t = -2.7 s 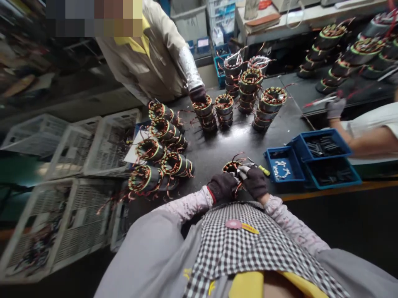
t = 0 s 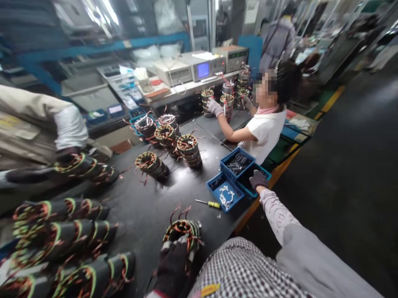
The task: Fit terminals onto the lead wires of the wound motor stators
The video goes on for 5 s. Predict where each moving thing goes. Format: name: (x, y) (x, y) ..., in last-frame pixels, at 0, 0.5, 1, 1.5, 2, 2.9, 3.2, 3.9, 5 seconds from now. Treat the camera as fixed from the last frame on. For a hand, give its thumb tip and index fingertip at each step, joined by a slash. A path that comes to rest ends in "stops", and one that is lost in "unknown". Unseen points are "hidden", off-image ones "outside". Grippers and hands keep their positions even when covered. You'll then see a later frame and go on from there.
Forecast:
wound motor stator: (182, 236) (184, 239) (164, 264) (178, 245) (178, 243) (177, 243) (177, 243) (182, 236) (175, 238)
left hand: (189, 255)/(194, 243) (184, 241)/(185, 228) (180, 247)/(182, 245) (182, 237)/(180, 233) (186, 234)/(184, 234) (184, 232)/(183, 235) (182, 234)/(181, 239) (181, 236)/(172, 230) (197, 244)/(194, 236)
right hand: (252, 177)/(253, 171) (246, 177)/(245, 176) (192, 238)/(191, 229) (206, 229)/(207, 225) (200, 231)/(204, 227) (196, 231)/(195, 227) (198, 223)/(201, 222) (208, 231)/(208, 230) (160, 225)/(160, 214)

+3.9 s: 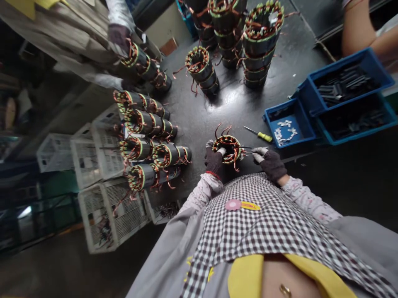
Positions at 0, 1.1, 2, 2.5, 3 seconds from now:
wound motor stator: (227, 149) (222, 148) (150, 152) (148, 157) (148, 157)
left hand: (225, 149)/(217, 142) (237, 159)/(235, 153) (169, 162)/(162, 160) (204, 159)/(204, 150) (233, 157)/(230, 154)
right hand: (251, 154)/(250, 154) (209, 133)/(209, 124) (257, 138)/(255, 138) (228, 144)/(228, 146) (227, 142)/(228, 143)

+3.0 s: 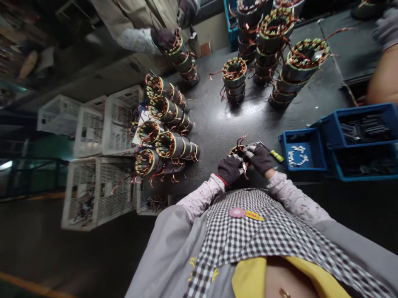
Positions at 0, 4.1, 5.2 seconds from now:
wound motor stator: (239, 159) (212, 151) (212, 151)
wound motor stator: hidden (241, 156) (249, 163)
left hand: (244, 167)/(241, 163) (246, 169)/(246, 161) (258, 172)/(251, 169)

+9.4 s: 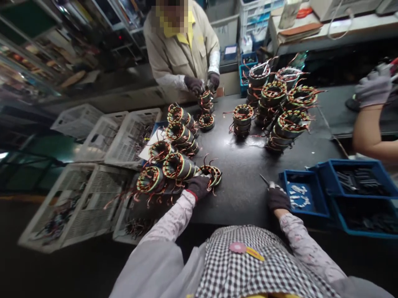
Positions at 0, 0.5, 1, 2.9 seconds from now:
short stack of wound stators: (243, 119) (243, 121) hidden (229, 194)
left hand: (209, 186)/(210, 180) (254, 106)/(247, 107) unknown

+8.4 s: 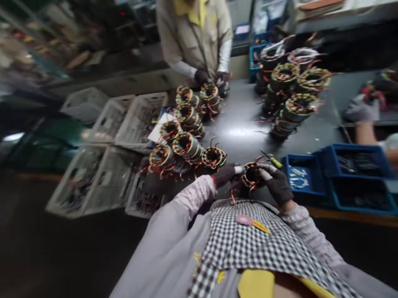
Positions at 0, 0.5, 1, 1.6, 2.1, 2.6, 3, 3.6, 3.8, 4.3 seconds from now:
short stack of wound stators: (251, 175) (259, 177) (255, 176) (260, 176) (266, 176) (265, 176) (264, 176) (263, 176) (262, 175) (267, 175)
right hand: (260, 171)/(254, 167) (296, 173)/(294, 170) (343, 191)/(346, 189) (365, 193)/(363, 192) (273, 179)/(270, 172) (292, 177)/(291, 171) (281, 183)/(281, 185) (268, 180)/(267, 182) (270, 184)/(269, 181) (275, 181)/(273, 173)

